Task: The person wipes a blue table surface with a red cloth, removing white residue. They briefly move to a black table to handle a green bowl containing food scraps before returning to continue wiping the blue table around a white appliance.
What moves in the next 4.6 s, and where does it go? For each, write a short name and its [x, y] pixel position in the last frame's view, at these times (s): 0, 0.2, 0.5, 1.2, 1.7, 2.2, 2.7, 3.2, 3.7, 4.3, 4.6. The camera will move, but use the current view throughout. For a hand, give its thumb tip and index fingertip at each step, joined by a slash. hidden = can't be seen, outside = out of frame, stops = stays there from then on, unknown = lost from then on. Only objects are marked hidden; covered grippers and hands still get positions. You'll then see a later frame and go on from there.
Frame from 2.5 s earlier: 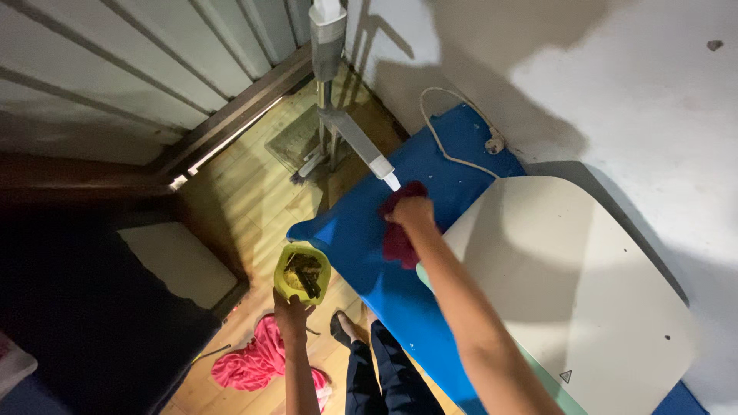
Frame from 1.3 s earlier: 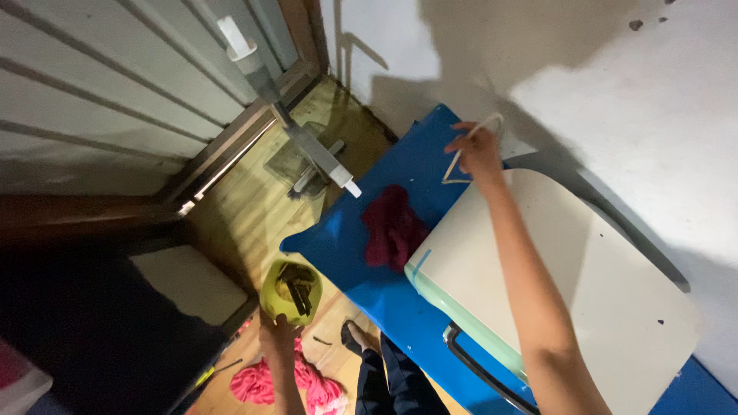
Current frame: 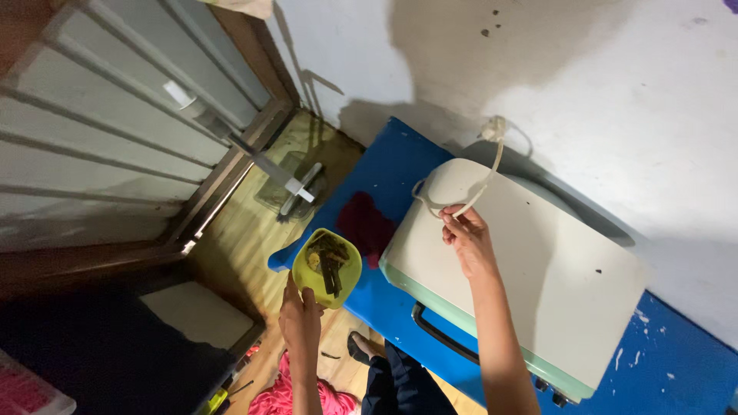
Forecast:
dark red cloth: [364, 225] [364, 225] [364, 225] [364, 225] [364, 225] [364, 225] [364, 225] [393, 226] [414, 206] [432, 169] [412, 184]
green plastic container of food scraps: [326, 267] [339, 265] [354, 265] [353, 274] [360, 271] [353, 276] [322, 287] [302, 289] [309, 274] [309, 262] [290, 277]
white power cord with plug: [470, 201] [473, 212] [476, 215] [470, 194] [473, 194] [407, 146] stops
left hand: [305, 289]/[294, 269] [318, 285]/[305, 265] [334, 283]/[321, 262] [335, 296]/[321, 278] [343, 292]/[327, 273] [336, 299]/[320, 279] [306, 311]/[290, 296] [285, 309]/[272, 295] [289, 291]/[279, 274] [290, 282]/[283, 271] [273, 300]/[263, 289]
right hand: [444, 217]/[445, 214] [458, 217]/[461, 212] [477, 215]/[477, 209] [500, 186]/[493, 185] [507, 185]/[495, 189] [503, 183]/[487, 182] [382, 242]/[382, 229] [365, 223]/[391, 208] [388, 190]/[413, 184] [412, 167]/[425, 146] [389, 186]/[387, 163]

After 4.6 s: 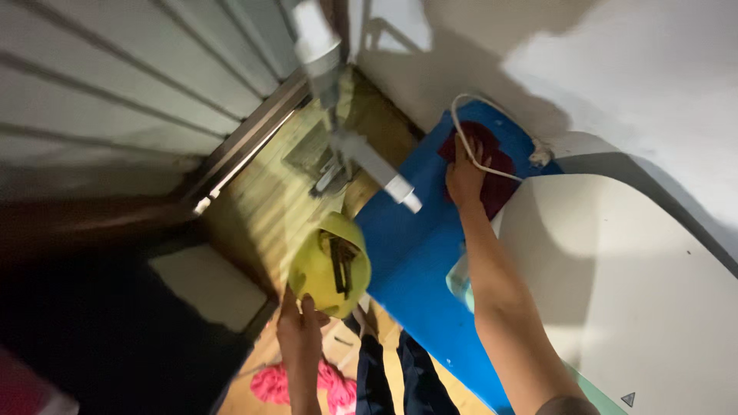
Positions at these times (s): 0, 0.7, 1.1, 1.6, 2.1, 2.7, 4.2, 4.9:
dark red cloth: [482, 165] [434, 227] [398, 268] [423, 255] [380, 297] [388, 279] [406, 295] [386, 214]
green plastic container of food scraps: [330, 267] [324, 319] [342, 307] [340, 298] [335, 303] [335, 300] [342, 299] [334, 295]
left hand: [308, 296]/[294, 278] [317, 344]/[303, 336] [336, 321]/[319, 316] [335, 312]/[320, 306] [335, 312]/[321, 306] [330, 317]/[312, 308] stops
right hand: [455, 164]/[460, 135] [402, 244]/[405, 218] [370, 292]/[362, 269] [398, 271]/[395, 248] [352, 314]/[343, 299] [371, 297]/[360, 277] [384, 319]/[377, 289] [347, 236]/[349, 233]

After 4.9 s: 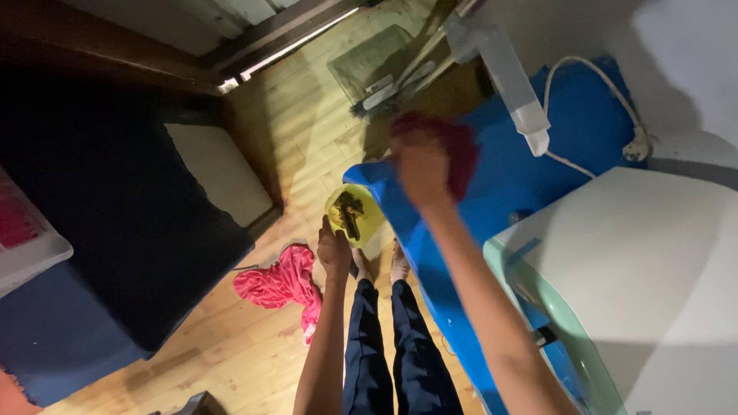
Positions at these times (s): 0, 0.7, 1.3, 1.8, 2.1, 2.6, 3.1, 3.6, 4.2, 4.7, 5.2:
dark red cloth: [441, 151] [381, 231] [395, 273] [471, 350] [523, 393] outside [544, 380] [561, 358] [522, 355] [470, 381] [523, 385]
green plastic container of food scraps: [353, 214] [324, 247] outside outside outside outside outside outside outside outside outside
left hand: [338, 232]/[325, 216] [321, 257]/[307, 241] [305, 397]/[297, 370] outside outside outside outside outside/[442, 402] outside/[440, 402] outside outside
right hand: [401, 154]/[402, 152] [357, 270]/[346, 252] outside/[372, 410] outside outside outside outside outside/[571, 414] outside outside outside

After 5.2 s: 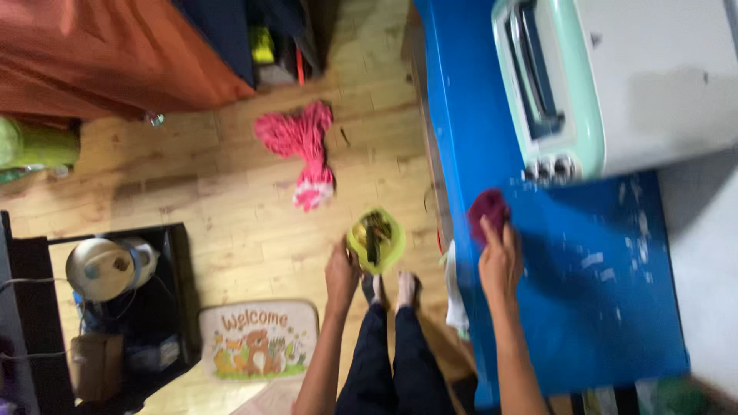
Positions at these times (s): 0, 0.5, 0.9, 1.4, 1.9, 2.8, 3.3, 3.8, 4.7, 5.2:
dark red cloth: [489, 216] [513, 219] stops
green plastic container of food scraps: [376, 241] [381, 269] [258, 370] outside outside outside outside outside hidden hidden
left hand: [352, 252]/[345, 236] [354, 262]/[346, 243] [274, 342]/[264, 319] outside outside outside outside outside outside/[348, 382] [458, 327]/[481, 295]
right hand: [490, 243]/[483, 217] [418, 258]/[423, 228] [344, 290]/[340, 266] [138, 382]/[149, 365] outside outside outside outside/[2, 209] outside/[392, 397] [453, 323]/[484, 320]

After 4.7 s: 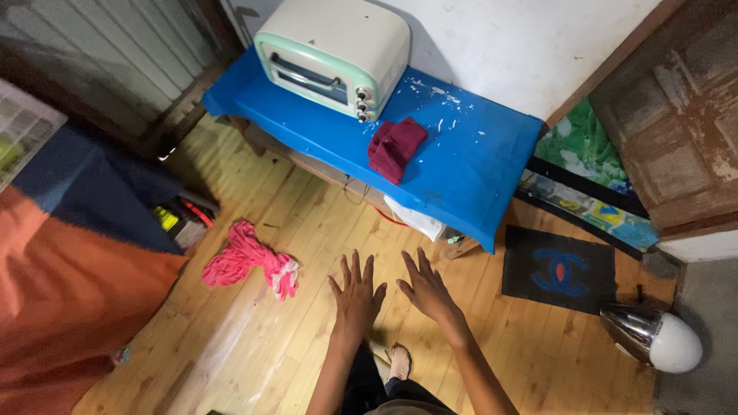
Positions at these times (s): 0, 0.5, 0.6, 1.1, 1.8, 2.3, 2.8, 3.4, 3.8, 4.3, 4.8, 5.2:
dark red cloth: [394, 148] [394, 148] [394, 148] [387, 149] [487, 160] [506, 128] [476, 101] [373, 160] [391, 158] [371, 159] [342, 166] [337, 148]
left hand: [385, 286]/[369, 256] [396, 186]/[390, 162] [397, 173]/[392, 151] [410, 143]/[406, 132] [443, 143]/[435, 120] [448, 153]/[434, 123] [414, 136]/[394, 120] [378, 160]/[358, 149] [357, 175]/[336, 163] [331, 178]/[308, 168] [305, 167]/[282, 155] [293, 160]/[269, 148]
right hand: [399, 281]/[406, 252] [411, 207]/[424, 191] [408, 194]/[422, 182] [396, 141]/[399, 127] [481, 142]/[483, 127] [504, 104]/[503, 95] [461, 77]/[465, 60] [384, 141]/[372, 137] [384, 152]/[374, 137] [359, 153]/[350, 140] [335, 153]/[322, 145] [325, 144]/[316, 131]

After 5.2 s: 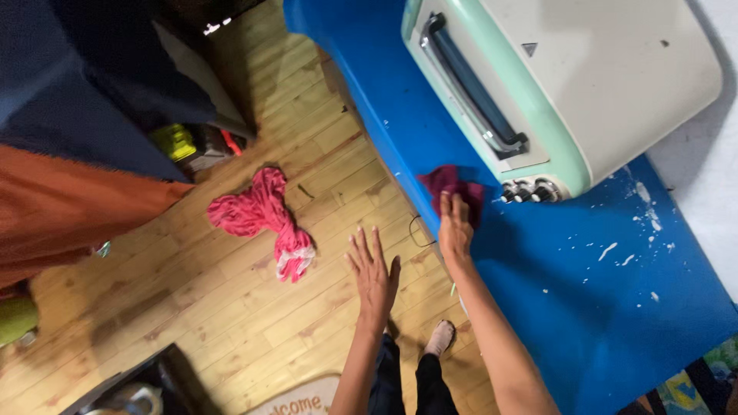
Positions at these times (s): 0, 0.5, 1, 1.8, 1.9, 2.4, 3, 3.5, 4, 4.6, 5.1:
dark red cloth: [452, 194] [457, 182] [366, 158] outside outside outside outside outside outside outside outside
left hand: [398, 260]/[373, 230] [384, 225]/[360, 194] [364, 205]/[336, 179] outside outside outside outside outside outside outside outside
right hand: [448, 218]/[446, 193] [438, 199]/[466, 181] [376, 175]/[354, 160] outside outside outside outside outside outside outside outside

